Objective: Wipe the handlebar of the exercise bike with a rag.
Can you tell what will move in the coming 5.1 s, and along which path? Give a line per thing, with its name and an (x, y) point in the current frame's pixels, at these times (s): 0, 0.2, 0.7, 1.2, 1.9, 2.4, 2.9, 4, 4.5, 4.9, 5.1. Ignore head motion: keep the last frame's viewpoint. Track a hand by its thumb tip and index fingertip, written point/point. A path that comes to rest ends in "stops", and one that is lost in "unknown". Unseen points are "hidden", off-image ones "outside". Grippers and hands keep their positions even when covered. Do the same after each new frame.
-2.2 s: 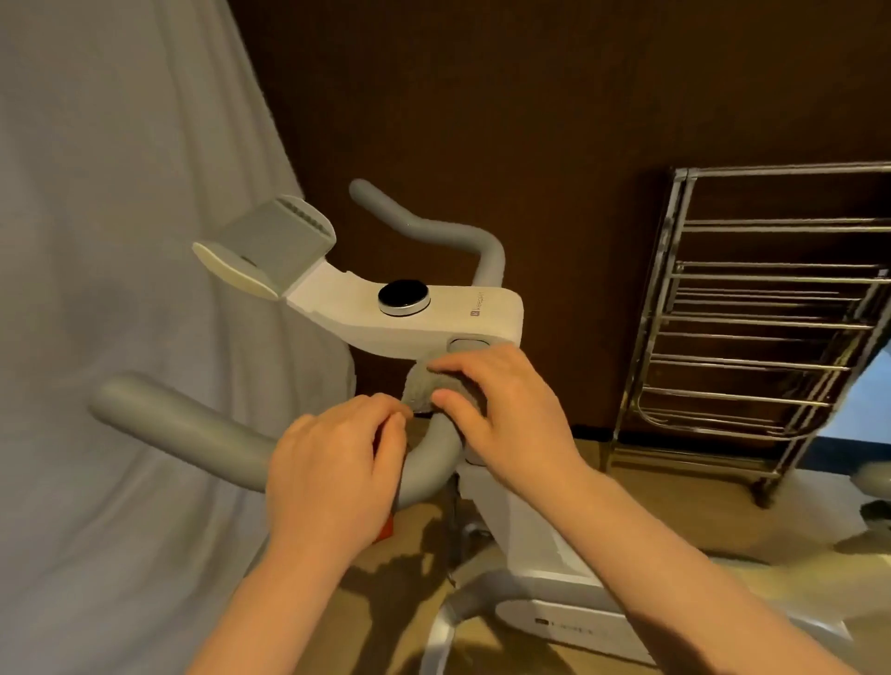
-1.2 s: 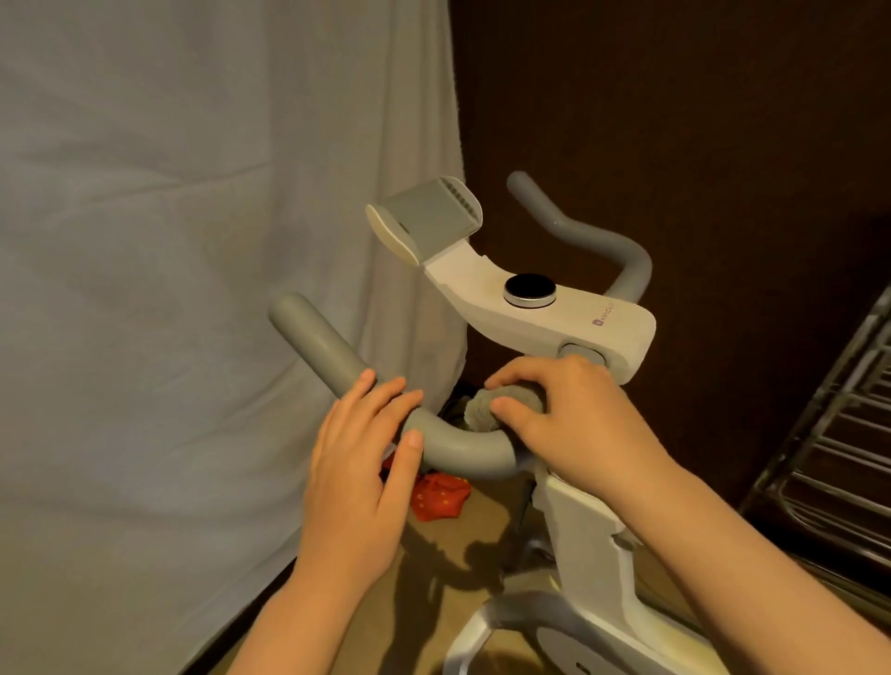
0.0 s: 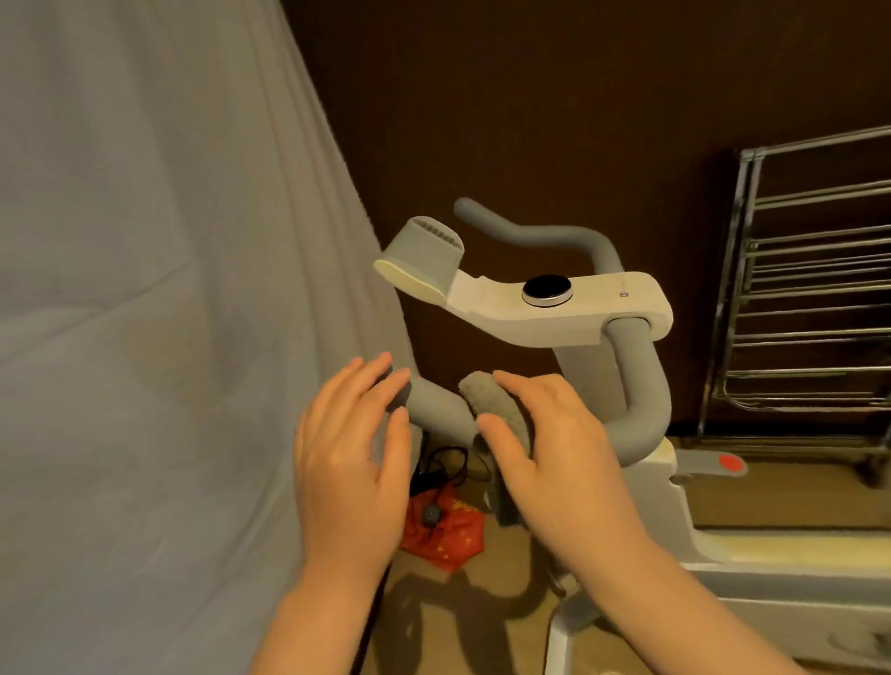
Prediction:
small gray rag: (496, 415) (426, 376) (455, 401) (580, 419) (647, 409) (668, 402) (644, 386) (640, 332) (647, 363) (671, 366) (620, 319)
left hand: (400, 410)/(406, 371) (397, 404)/(394, 361) (386, 428)/(394, 397) (519, 439)/(534, 412) (535, 439)/(540, 417) (542, 436)/(553, 418) (596, 409)/(617, 416) (608, 406)/(624, 422) (609, 402)/(624, 419) (616, 402)/(634, 417) (625, 408)/(632, 422)
right hand: (476, 409)/(482, 353) (414, 394)/(417, 340) (475, 441)/(458, 389) (591, 445)/(592, 396) (643, 432)/(648, 389) (674, 407)/(673, 367) (657, 388)/(628, 359) (649, 344)/(627, 318) (667, 343)/(656, 326) (682, 355)/(667, 326) (625, 314)/(614, 291)

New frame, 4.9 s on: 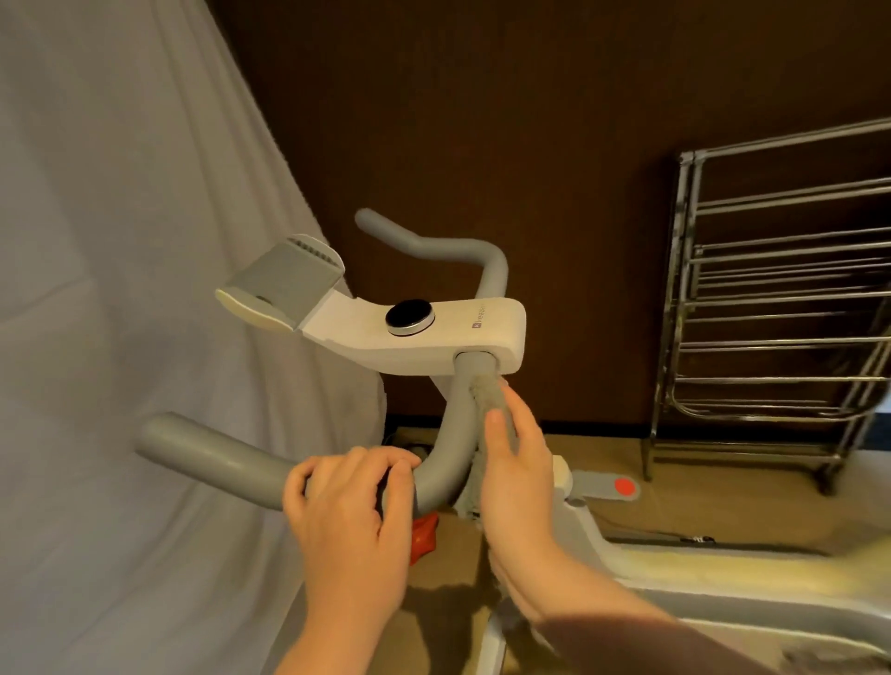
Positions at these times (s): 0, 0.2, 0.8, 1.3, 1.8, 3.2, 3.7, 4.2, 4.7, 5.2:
small gray rag: (486, 412) (453, 356) (408, 431) (415, 427) (404, 452) (433, 408) (423, 439) (439, 387) (484, 350) (428, 447)
left hand: (396, 458)/(421, 472) (393, 468)/(415, 477) (339, 468)/(360, 476) (343, 467)/(358, 471) (341, 465)/(360, 473) (358, 470)/(367, 443) (356, 473)/(379, 452) (355, 476)/(382, 455) (371, 469)/(392, 467) (371, 469)/(396, 476)
right hand: (495, 401)/(492, 368) (454, 352)/(451, 326) (404, 424)/(399, 410) (417, 415)/(416, 394) (404, 443)/(393, 429) (431, 398)/(411, 395) (421, 431)/(399, 424) (438, 379)/(418, 373) (492, 345)/(483, 326) (431, 457)/(431, 433)

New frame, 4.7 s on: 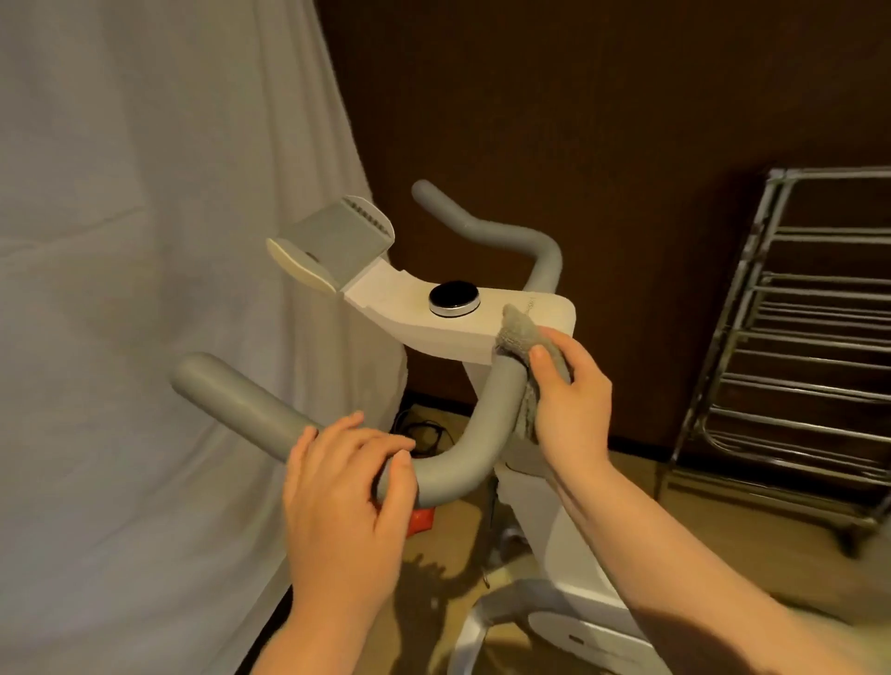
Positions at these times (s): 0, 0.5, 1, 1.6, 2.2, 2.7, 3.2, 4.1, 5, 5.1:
small gray rag: (529, 348) (461, 439) (510, 429) (533, 386) (542, 381) (430, 438) (401, 450) (283, 410) (152, 359) (178, 376)
left hand: (397, 450)/(417, 451) (398, 450)/(420, 462) (389, 465)/(420, 456) (491, 424)/(511, 393) (483, 418)/(503, 402) (394, 448)/(412, 417) (373, 484)/(339, 424) (213, 437)/(197, 381) (186, 391)/(172, 342) (196, 405)/(169, 345)
right hand: (539, 344)/(532, 322) (462, 450)/(467, 426) (504, 433)/(517, 426) (528, 386)/(537, 380) (542, 386)/(526, 377) (455, 429)/(429, 409) (435, 466)/(401, 432) (277, 442)/(293, 395) (166, 384)/(152, 324) (206, 428)/(178, 366)

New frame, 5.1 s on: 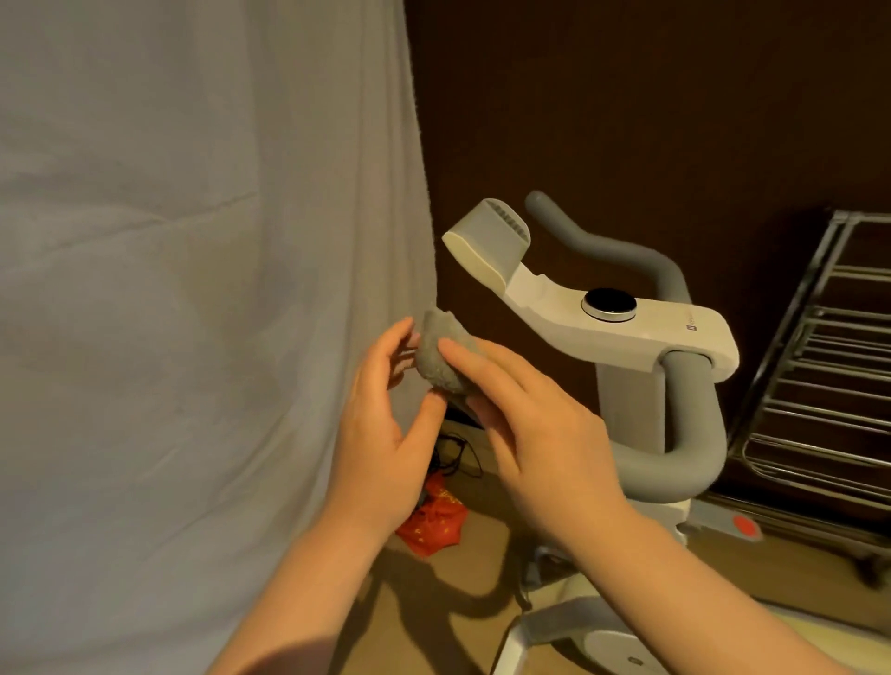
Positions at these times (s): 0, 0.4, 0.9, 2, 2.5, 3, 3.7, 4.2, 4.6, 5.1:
small gray rag: (444, 353) (526, 390) (658, 424) (715, 404) (744, 380) (668, 375) (639, 422) (540, 375) (493, 343) (458, 302)
left hand: (444, 386)/(422, 323) (473, 384)/(489, 358) (569, 430)/(596, 425) (637, 413)/(662, 417) (681, 405)/(683, 411) (653, 454)/(655, 437) (572, 467)/(576, 428) (464, 381)/(486, 348) (438, 370)/(465, 324) (433, 362)/(442, 325)
right hand: (472, 408)/(445, 344) (550, 424)/(537, 378) (657, 466)/(663, 416) (721, 387)/(685, 386) (739, 395)/(751, 356) (686, 358)/(655, 360) (659, 442)/(621, 391) (521, 425)/(514, 355) (506, 376)/(510, 326) (450, 334)/(463, 298)

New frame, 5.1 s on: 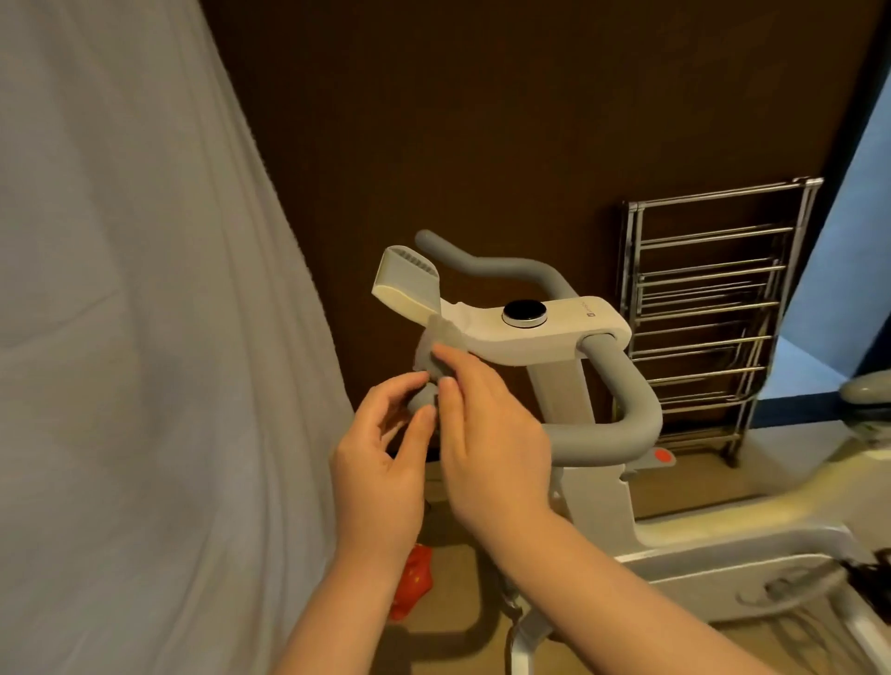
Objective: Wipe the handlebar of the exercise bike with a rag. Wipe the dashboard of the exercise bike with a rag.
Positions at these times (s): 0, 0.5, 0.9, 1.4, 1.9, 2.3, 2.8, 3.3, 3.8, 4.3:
small gray rag: (439, 348) (486, 381) (508, 385) (566, 390) (602, 389) (613, 351) (583, 309) (580, 292) (582, 283) (588, 302)
left hand: (432, 410)/(427, 373) (432, 412)/(433, 373) (436, 409)/(445, 373) (536, 437)/(539, 423) (588, 432)/(598, 424) (628, 388)/(624, 397) (603, 333)/(576, 322) (605, 330)/(571, 298) (607, 339)/(576, 300) (603, 309)/(594, 307)
right hand: (446, 379)/(436, 343) (492, 401)/(485, 365) (520, 434)/(510, 385) (583, 445)/(572, 395) (627, 424)/(601, 395) (636, 369)/(609, 347) (607, 326)/(580, 300) (599, 307)/(574, 286) (599, 288)/(576, 273) (595, 310)/(582, 303)

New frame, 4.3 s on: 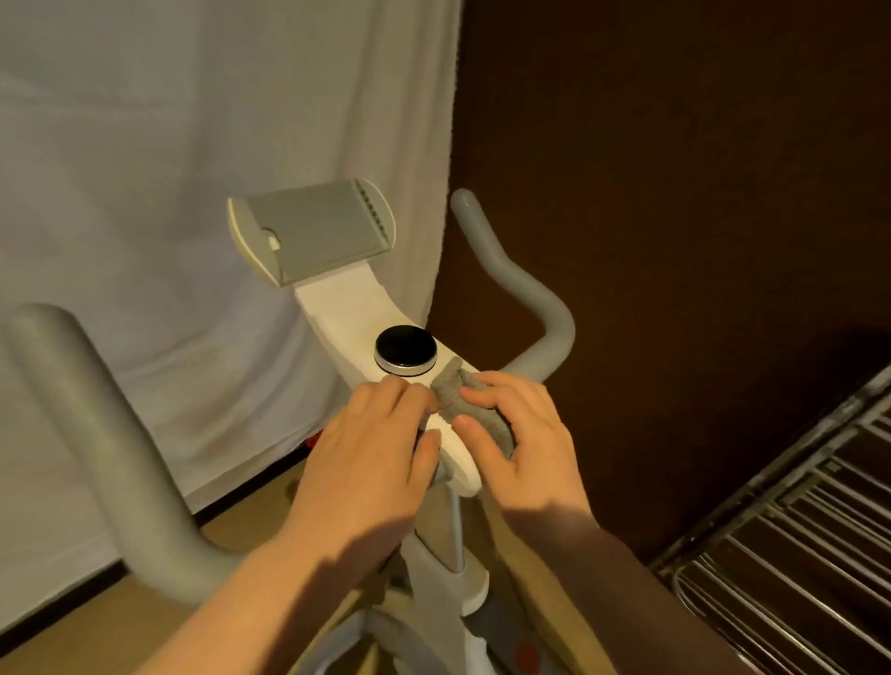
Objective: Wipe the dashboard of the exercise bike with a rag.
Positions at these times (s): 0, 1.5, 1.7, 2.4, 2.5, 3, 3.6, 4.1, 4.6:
small gray rag: (469, 401) (377, 322) (403, 324) (395, 319) (400, 346) (391, 322) (441, 353) (479, 383) (470, 405)
left hand: (446, 423)/(446, 411) (433, 388)/(374, 336) (422, 387)/(367, 328) (424, 390)/(365, 324) (427, 392)/(380, 321) (429, 392)/(369, 324) (423, 394)/(391, 332) (430, 420)/(421, 389) (416, 417)/(415, 378)
right hand: (464, 417)/(462, 395) (380, 325)/(358, 316) (403, 323)/(382, 308) (393, 322)/(374, 311) (404, 346)/(382, 331) (400, 327)/(378, 311) (455, 365)/(437, 338) (490, 394)/(475, 360) (471, 426)/(451, 385)

